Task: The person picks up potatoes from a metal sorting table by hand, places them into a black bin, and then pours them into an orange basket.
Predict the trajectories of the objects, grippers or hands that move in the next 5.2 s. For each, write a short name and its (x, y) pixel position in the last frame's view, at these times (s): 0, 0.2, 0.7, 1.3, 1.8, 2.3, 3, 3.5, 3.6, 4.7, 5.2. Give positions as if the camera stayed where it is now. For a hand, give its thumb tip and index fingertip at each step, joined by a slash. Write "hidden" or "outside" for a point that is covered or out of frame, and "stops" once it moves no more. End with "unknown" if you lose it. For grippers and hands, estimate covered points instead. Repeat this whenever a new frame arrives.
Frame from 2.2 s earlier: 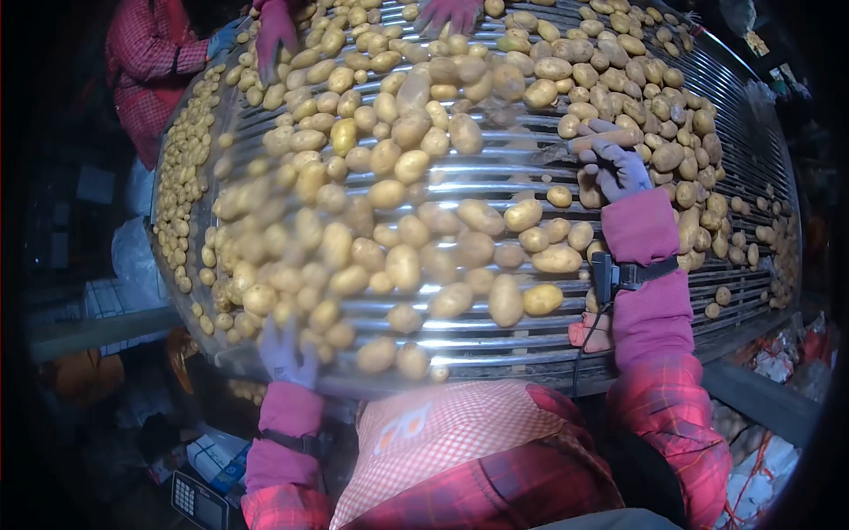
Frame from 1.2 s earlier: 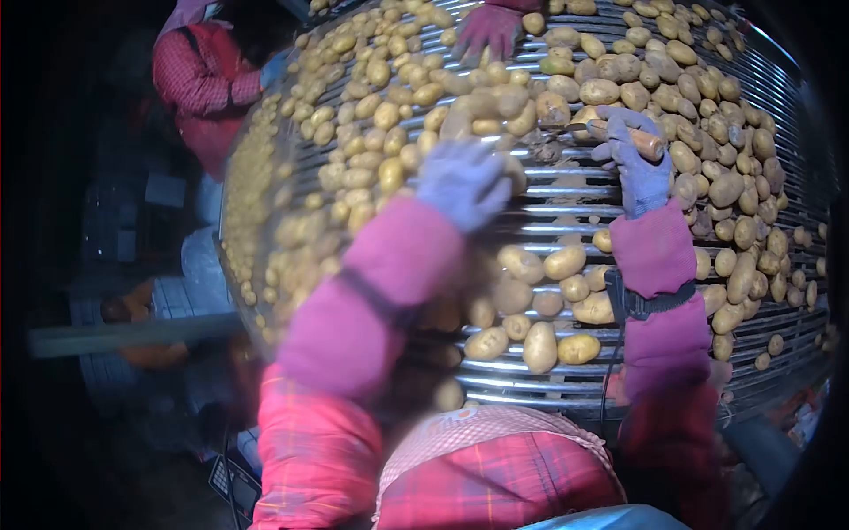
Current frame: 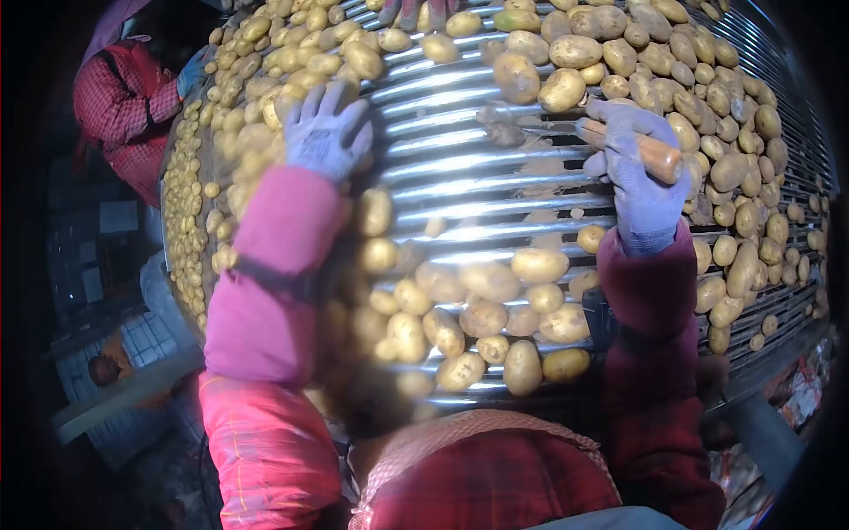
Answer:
wooden-handled scraper: (604, 135) (592, 131) (556, 146) (543, 133) (561, 124) (558, 140) (562, 153) (634, 159) (695, 189) hidden hidden
left hand: (361, 127)/(361, 102) (309, 210)/(304, 176) (325, 388)/(301, 369) (324, 386)/(296, 370) (324, 386)/(296, 369) (323, 386)/(296, 370) (323, 386)/(297, 369) (324, 385)/(297, 369) (323, 385)/(296, 370) (336, 397)/(308, 380) (335, 396)/(307, 381)
right hand: (601, 134)/(605, 113) (598, 125)/(594, 106) (569, 135)/(557, 124) (568, 118)/(551, 105) (582, 114)/(566, 99) (575, 131)/(551, 112) (586, 132)/(570, 116) (618, 161)/(617, 139) (678, 191)/(683, 170) (621, 76)/(663, 43) (546, 174)/(544, 112)

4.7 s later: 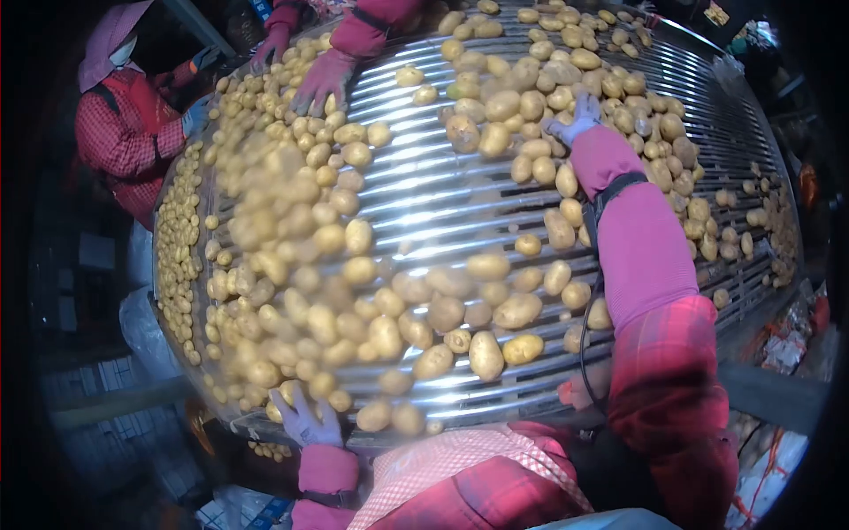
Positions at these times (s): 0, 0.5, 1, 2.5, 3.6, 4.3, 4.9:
small brown potato: hidden hidden hidden hidden (359, 414) (327, 393) (275, 397)
left hand: (322, 402)/(297, 386) (321, 404)/(296, 388) (320, 401)/(297, 387) (325, 407)/(302, 390) (337, 411)/(353, 387) (293, 384)/(310, 364) (260, 392)/(276, 369)
right hand: (540, 122)/(574, 89) (481, 191)/(478, 152) (609, 188)/(634, 159) (570, 241)/(570, 217) (378, 275)/(380, 246) (387, 258)/(398, 243) (334, 301)/(339, 265)

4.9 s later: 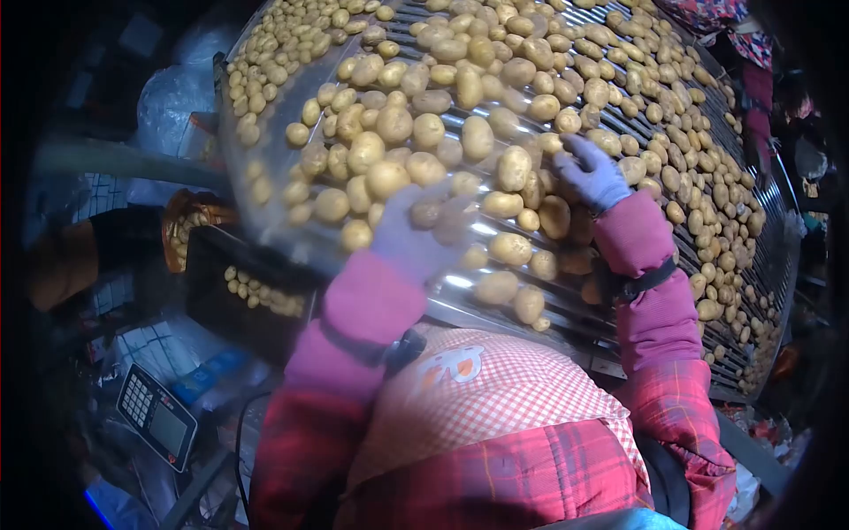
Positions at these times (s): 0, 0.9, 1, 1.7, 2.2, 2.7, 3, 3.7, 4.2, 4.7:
small brown potato: (427, 213) (348, 245) (329, 250) (187, 147) hidden hidden hidden hidden hidden hidden
blemished oval potato: hidden (315, 161) (315, 161) (315, 161) (315, 161) (309, 143) (268, 150) hidden hidden hidden
left hand: (420, 196)/(447, 183) (323, 223)/(359, 211) (305, 229)/(340, 215) (172, 155)/(189, 151) (261, 141)/(273, 140) (297, 145)/(301, 134) (250, 141)/(274, 130) (251, 134)/(261, 127) (392, 188)/(376, 147) (415, 199)/(404, 154)
right hand: (552, 159)/(559, 135) (474, 136)/(494, 115) (477, 148)/(487, 124) (493, 157)/(506, 138) (493, 153)/(504, 137) (482, 148)/(499, 131) (489, 151)/(503, 136) (486, 152)/(502, 134) (482, 149)/(498, 131) (484, 144)/(502, 133)

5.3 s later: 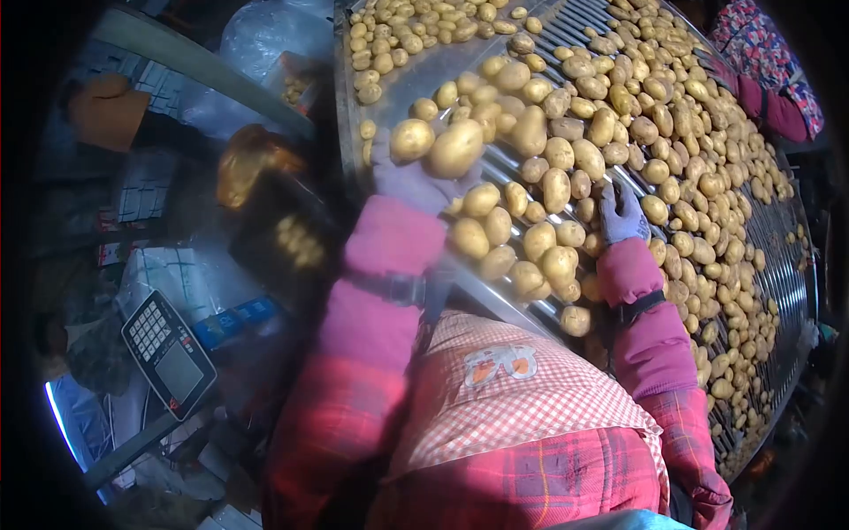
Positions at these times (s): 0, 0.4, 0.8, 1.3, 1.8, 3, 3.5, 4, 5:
handful of large yellow potatoes: (438, 144) (398, 188) (396, 213) (447, 254) (485, 257) (417, 249) (302, 275) (289, 250) (250, 171)
oval yellow potato: hidden hidden (552, 256) (562, 223) (536, 210) (595, 146) (371, 171) (261, 226) hidden
left hand: (379, 135)/(429, 120) (339, 170)/(389, 153) (340, 196)/(384, 179) (394, 234)/(442, 205) (460, 225)/(498, 210) (384, 235)/(405, 213) (253, 289)/(270, 261) (251, 257)/(263, 230) (224, 174)/(234, 172)
right hand: (605, 187)/(613, 180) (591, 203)/(600, 178) (540, 276)/(553, 236) (596, 193)/(547, 188) (574, 176)/(525, 173) (620, 129)/(579, 122) (361, 146)/(354, 160) (255, 220)/(255, 213) (321, 126)/(317, 121)

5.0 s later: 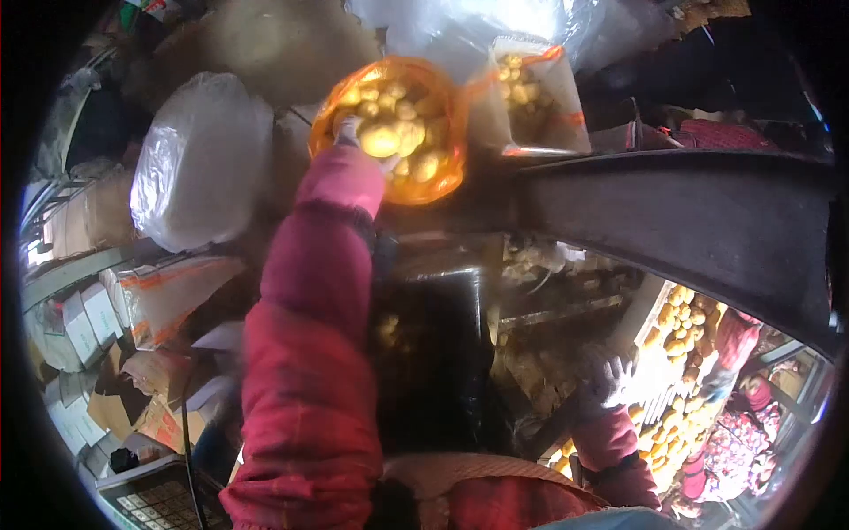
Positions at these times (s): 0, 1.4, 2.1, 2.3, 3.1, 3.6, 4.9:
handful of large yellow potatoes: hidden hidden hidden hidden (567, 477) (567, 477) (581, 489)
left hand: (361, 111)/(371, 116) (363, 166)/(371, 149) (436, 172)/(433, 163) (525, 270)/(529, 251) (556, 497)/(581, 487) (578, 461)/(603, 451) (572, 500)/(588, 489)
right hand: (589, 362)/(591, 350) (592, 365)/(591, 348) (588, 374)/(595, 361) (583, 365)/(591, 352) (586, 492)/(610, 476) (619, 467)/(627, 455) (579, 498)/(608, 484)

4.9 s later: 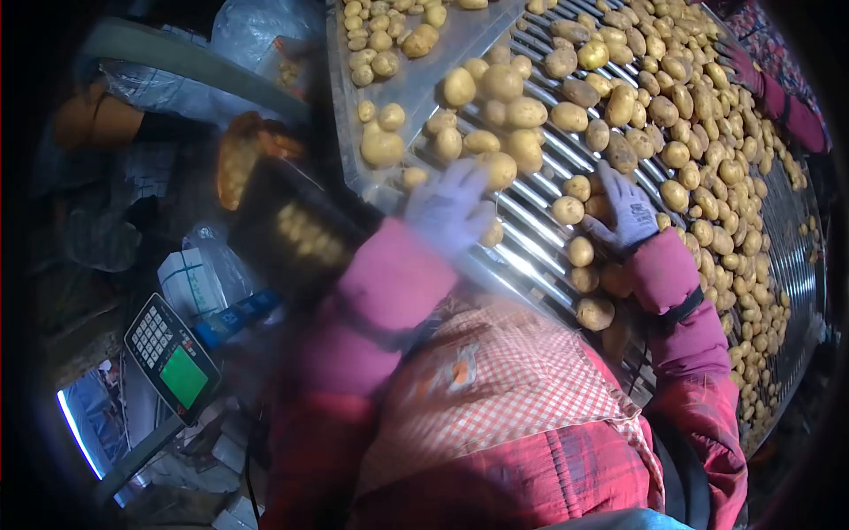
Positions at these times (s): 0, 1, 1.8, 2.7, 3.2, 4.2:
handful of large yellow potatoes: (483, 179) (338, 180) (287, 196) (236, 168) (252, 164) hidden
left hand: (484, 201)/(484, 169) (287, 184)/(334, 143) (241, 197)/(273, 155) (229, 162)/(230, 165) (249, 169)/(244, 170) (359, 126)/(366, 112)
right hand: (590, 217)/(605, 163) (386, 121)/(388, 106) (285, 161)/(292, 146) (310, 114)/(306, 107) (316, 115)/(308, 107) (563, 81)/(570, 65)

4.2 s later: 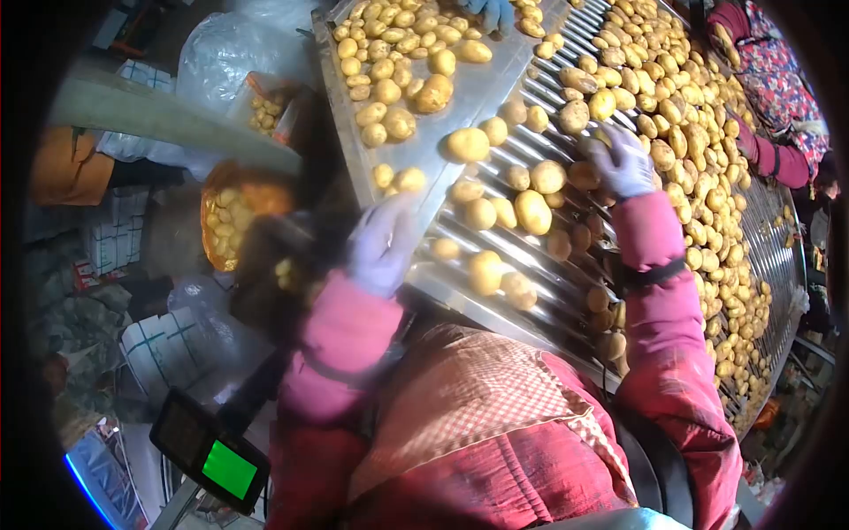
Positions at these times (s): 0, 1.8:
pair of yellow potatoes: (509, 242) (479, 214)
left hand: (402, 213)/(406, 195) (433, 177)/(479, 165)
right hand: (588, 148)/(591, 128) (501, 148)/(469, 112)

